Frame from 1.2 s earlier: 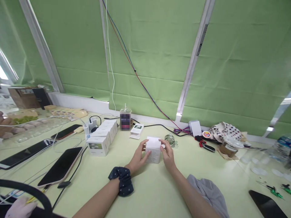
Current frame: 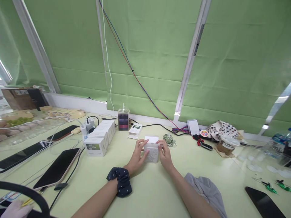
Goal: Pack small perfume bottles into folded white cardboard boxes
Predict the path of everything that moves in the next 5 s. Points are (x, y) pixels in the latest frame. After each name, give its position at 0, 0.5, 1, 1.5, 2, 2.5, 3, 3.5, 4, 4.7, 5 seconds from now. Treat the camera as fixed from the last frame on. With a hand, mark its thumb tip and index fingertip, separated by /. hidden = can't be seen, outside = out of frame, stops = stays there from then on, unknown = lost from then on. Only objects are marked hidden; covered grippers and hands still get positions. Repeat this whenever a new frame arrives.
small white cardboard box: (151, 150) (147, 146) (143, 141) stops
coiled cable in clear wrap: (170, 142) (170, 142) (170, 142) (167, 142) (169, 141) (172, 139) (176, 141) (176, 149) (171, 149) (165, 149) (165, 149)
left hand: (147, 151)/(148, 141) (143, 146)/(143, 138) (142, 146)/(140, 135) (143, 148)/(142, 139) (165, 158)/(167, 144) (165, 144)/(166, 133) (166, 142)/(167, 137) (166, 149)/(167, 143) (167, 151)/(168, 145) (166, 152)/(169, 143) (166, 152)/(170, 141)
right hand: (160, 145)/(157, 147) (170, 142)/(168, 140) (177, 148)/(177, 142) (174, 146)/(175, 143) (177, 148)/(175, 144) (177, 148)/(174, 146) (177, 142)/(178, 142) (178, 140)/(178, 139) (172, 141)/(171, 140) (170, 143)/(172, 141) (169, 143)/(172, 140)

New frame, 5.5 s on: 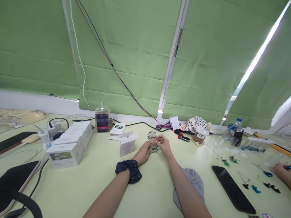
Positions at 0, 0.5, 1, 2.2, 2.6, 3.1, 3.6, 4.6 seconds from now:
left hand: (151, 150)/(155, 140) (151, 150)/(155, 140) (152, 150)/(155, 140) (152, 150)/(154, 139) (152, 149)/(150, 136) stops
right hand: (154, 141)/(157, 138) (162, 138)/(163, 139) (159, 141)/(158, 140) (159, 141)/(159, 141) (160, 136)/(160, 135) (156, 134)/(157, 133) (152, 127)/(152, 126) (157, 136)/(157, 135)

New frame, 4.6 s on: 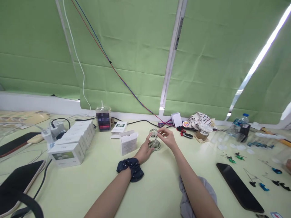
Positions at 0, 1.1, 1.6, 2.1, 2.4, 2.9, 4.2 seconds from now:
left hand: (154, 148)/(151, 133) (154, 149)/(156, 135) (154, 148)/(157, 137) (154, 148)/(156, 136) (154, 149)/(154, 135) (127, 145)/(121, 137) (128, 151)/(132, 138)
right hand: (158, 134)/(158, 133) (156, 139)/(158, 137) (156, 140)/(159, 137) (156, 139)/(158, 137) (157, 140)/(156, 138) (155, 148)/(156, 138) (156, 149)/(156, 138)

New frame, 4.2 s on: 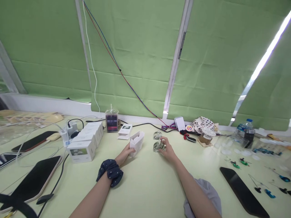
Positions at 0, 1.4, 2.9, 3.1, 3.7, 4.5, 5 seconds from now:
small white cardboard box: (136, 144) (136, 147) (139, 146) (142, 144) (143, 149) stops
coiled cable in clear wrap: (159, 147) (158, 147) (158, 146) (160, 143) (143, 135) (143, 140) (143, 141)
left hand: (134, 151)/(137, 139) (138, 152)/(134, 137) (134, 146)/(138, 144) (136, 147)/(139, 146) stops
right hand: (160, 150)/(161, 140) (160, 151)/(160, 140) (159, 149)/(161, 140) (161, 145)/(164, 136) (144, 137)/(150, 127) (144, 143)/(145, 136) (145, 143)/(144, 138)

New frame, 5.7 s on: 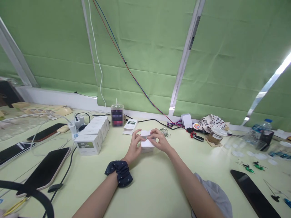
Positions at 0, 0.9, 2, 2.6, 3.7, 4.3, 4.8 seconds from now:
left hand: (143, 143)/(145, 142) (142, 142)/(143, 135) (144, 141)/(145, 140) (143, 140)/(144, 135) (143, 140)/(143, 135) (146, 141)/(145, 136) (145, 143)/(143, 134)
right hand: (150, 139)/(147, 140) (150, 138)/(151, 140) (155, 134)/(153, 132) (153, 135)/(152, 135) (151, 135)/(151, 136) (151, 135)/(151, 136) (152, 135)/(146, 139)

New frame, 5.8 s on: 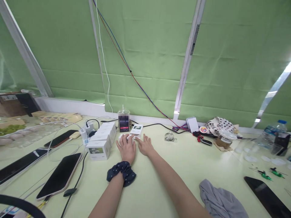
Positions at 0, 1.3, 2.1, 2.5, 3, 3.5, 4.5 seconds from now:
small white cardboard box: (127, 140) (119, 132) stops
small white cardboard box: (136, 130) (140, 138) (145, 143) (148, 144) (152, 145) (151, 144) (151, 142)
left hand: (134, 141)/(133, 136) (126, 131)/(125, 127) (141, 143)/(143, 138) (143, 150)/(145, 139) (146, 152)/(148, 143) (146, 154)/(149, 145) (148, 149)/(149, 145)
right hand: (139, 144)/(136, 137) (151, 152)/(146, 149) (152, 157)/(148, 153) (153, 157)/(152, 156) (157, 154)/(155, 147) (157, 152)/(156, 152) (154, 153)/(155, 152)

